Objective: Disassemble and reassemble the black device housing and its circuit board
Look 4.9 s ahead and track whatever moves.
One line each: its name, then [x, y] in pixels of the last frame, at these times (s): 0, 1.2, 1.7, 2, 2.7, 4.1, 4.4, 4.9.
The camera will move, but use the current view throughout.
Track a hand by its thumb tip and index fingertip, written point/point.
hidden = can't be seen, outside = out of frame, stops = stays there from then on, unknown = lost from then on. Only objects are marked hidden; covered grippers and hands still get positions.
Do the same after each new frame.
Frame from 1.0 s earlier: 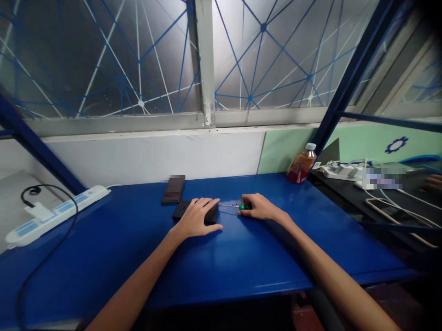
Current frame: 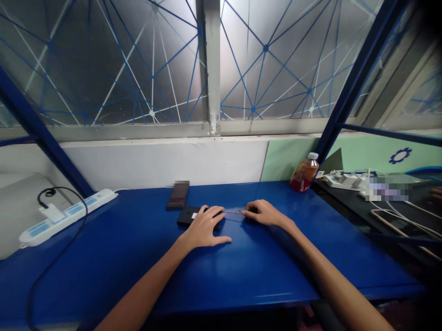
black device housing cover: [200, 218] [199, 218] [200, 217] [202, 217] [214, 213] [203, 217] stops
green and black screwdriver: [245, 211] [247, 214] [250, 207] [251, 208] [254, 201] [247, 219] stops
left hand: [232, 242]/[229, 215] [232, 238]/[230, 214] [232, 229]/[230, 210] [224, 232]/[222, 210] [240, 224]/[233, 204] [225, 226]/[222, 205] stops
right hand: [242, 212]/[251, 217] [244, 220]/[250, 214] [248, 213]/[256, 210] [248, 212]/[256, 210] [251, 204]/[259, 204] [241, 219]/[258, 225] stops

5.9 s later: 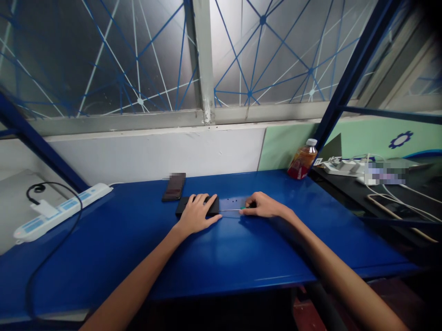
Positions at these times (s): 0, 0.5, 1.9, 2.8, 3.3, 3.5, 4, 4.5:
left hand: [221, 215]/[218, 196] [221, 215]/[217, 196] [221, 215]/[217, 195] [216, 215]/[222, 204] [215, 220]/[223, 206] stops
right hand: [240, 212]/[255, 215] [240, 205]/[249, 212] [238, 212]/[250, 211] [239, 208]/[252, 214] [238, 208]/[248, 212] [239, 213]/[252, 213] [240, 209]/[247, 212] [239, 211]/[246, 211]

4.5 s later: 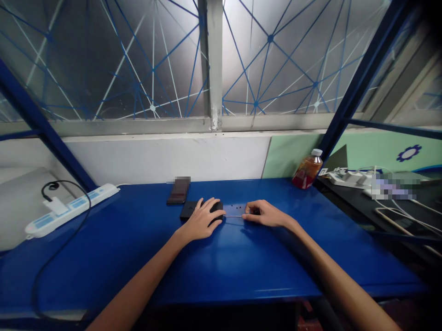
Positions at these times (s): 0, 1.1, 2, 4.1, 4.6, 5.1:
black device housing cover: [202, 211] [203, 211] [203, 211] [209, 192] [214, 187] [214, 187]
green and black screwdriver: [247, 215] [248, 217] [248, 215] [256, 197] stops
left hand: [220, 220]/[226, 215] [221, 219]/[226, 216] [223, 220]/[225, 217] [207, 185]/[205, 185] [202, 179]/[201, 181] unknown
right hand: [244, 217]/[250, 218] [244, 224]/[252, 218] [242, 213]/[253, 216] [253, 195]/[262, 202] stops

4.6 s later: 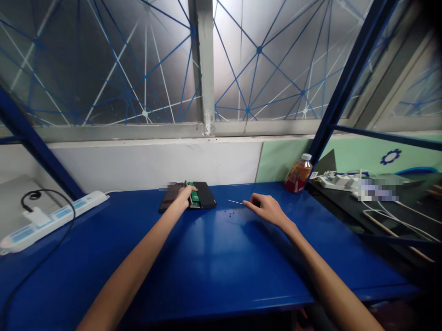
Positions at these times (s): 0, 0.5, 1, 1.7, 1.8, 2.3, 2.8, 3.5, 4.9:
green and black screwdriver: [249, 203] [249, 205] [249, 203] [248, 196] [247, 196] [248, 193] [239, 189] [234, 196] [229, 198]
green circuit board on metal base: [194, 196] [193, 191] [192, 186] [212, 228] [213, 229] stops
right hand: [245, 202]/[254, 208] [245, 202]/[254, 209] [245, 201]/[254, 208] [248, 201]/[251, 197] [248, 200]/[250, 197] [249, 194]/[255, 187] [239, 176]/[244, 181] [229, 191]/[235, 193] [224, 200]/[225, 193]

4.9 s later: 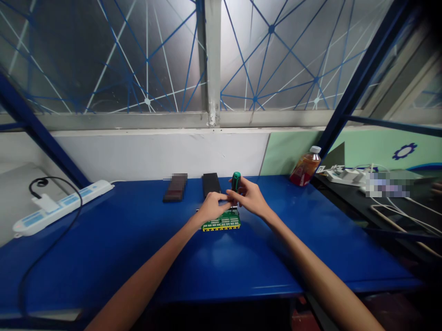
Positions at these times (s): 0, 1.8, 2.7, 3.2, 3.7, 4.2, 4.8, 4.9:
green and black screwdriver: [234, 189] [235, 189] [235, 188] [240, 183] [240, 184] [224, 197] stops
left hand: [233, 203]/[236, 203] [233, 206]/[237, 208] [232, 205]/[237, 206] [224, 200]/[229, 200] [217, 198]/[221, 199] [217, 214]/[221, 210] [221, 218]/[225, 218] [221, 218]/[225, 218]
right hand: [229, 191]/[230, 184] [228, 192]/[229, 190] [230, 188]/[231, 190] [236, 181]/[238, 185] [236, 180]/[239, 186] [217, 200]/[221, 203] stops

